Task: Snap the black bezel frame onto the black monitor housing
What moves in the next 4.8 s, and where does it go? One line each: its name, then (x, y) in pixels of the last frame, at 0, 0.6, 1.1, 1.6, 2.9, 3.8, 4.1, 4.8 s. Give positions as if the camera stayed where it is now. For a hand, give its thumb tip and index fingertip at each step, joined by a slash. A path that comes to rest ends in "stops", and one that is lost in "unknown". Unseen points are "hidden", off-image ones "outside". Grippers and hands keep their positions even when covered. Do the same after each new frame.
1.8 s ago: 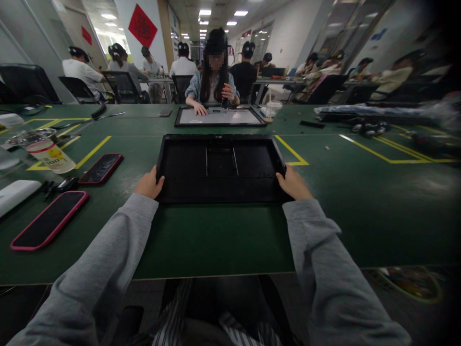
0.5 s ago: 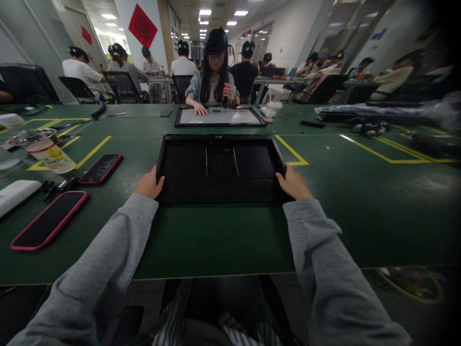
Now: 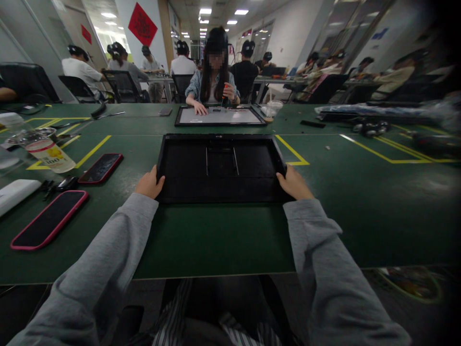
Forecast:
right hand: (278, 173)/(283, 166) (278, 173)/(283, 166) (278, 173)/(283, 166) (284, 173)/(286, 166) (286, 169)/(290, 155) (284, 172)/(287, 160) stops

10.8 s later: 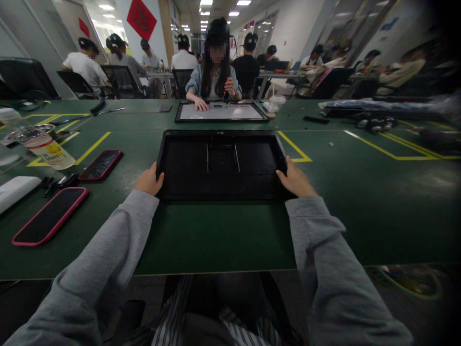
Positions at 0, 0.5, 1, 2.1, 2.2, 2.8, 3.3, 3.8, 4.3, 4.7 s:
black LG monitor bezel frame: (222, 165) (222, 165) (223, 165) (228, 128) (229, 126) (225, 144) (224, 153) (222, 156) (222, 158) (223, 162)
left hand: (163, 174)/(156, 163) (163, 173)/(156, 162) (163, 174)/(157, 162) (146, 159)/(136, 143) (145, 159)/(135, 143) (153, 162)/(147, 146) (157, 166)/(154, 153) (158, 167)/(156, 156) (159, 169)/(158, 158) (160, 172)/(156, 162)
right hand: (277, 171)/(288, 156) (277, 171)/(288, 157) (277, 172)/(288, 157) (314, 154)/(329, 132) (316, 153)/(332, 132) (303, 157)/(309, 140) (294, 161)/(298, 146) (290, 163)/(294, 149) (290, 163)/(293, 150) (289, 164)/(290, 152)

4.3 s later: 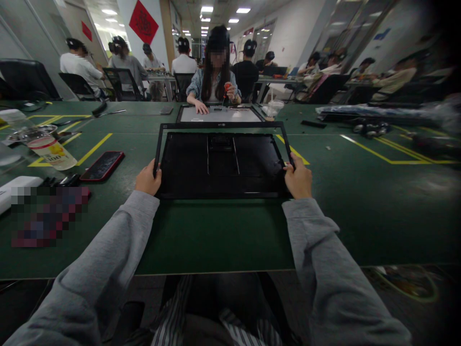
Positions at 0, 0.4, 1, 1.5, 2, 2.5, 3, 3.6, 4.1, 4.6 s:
black LG monitor bezel frame: (223, 161) (223, 164) (223, 164) (223, 161) (222, 166) (222, 167) (226, 145) (224, 150) (223, 157) (222, 161)
left hand: (161, 170)/(160, 160) (162, 174)/(157, 164) (162, 174)/(158, 163) (162, 173)/(158, 162) (162, 174)/(157, 164) (162, 174)/(157, 164) (156, 164)/(148, 148) (157, 165)/(151, 150) (160, 168)/(157, 155) (160, 169)/(159, 158)
right hand: (288, 165)/(291, 153) (287, 167)/(289, 156) (287, 167)/(289, 155) (289, 166)/(291, 153) (287, 168)/(287, 157) (286, 170)/(285, 160) (297, 161)/(303, 145) (296, 162)/(299, 147) (290, 165)/(292, 153) (288, 167)/(290, 157)

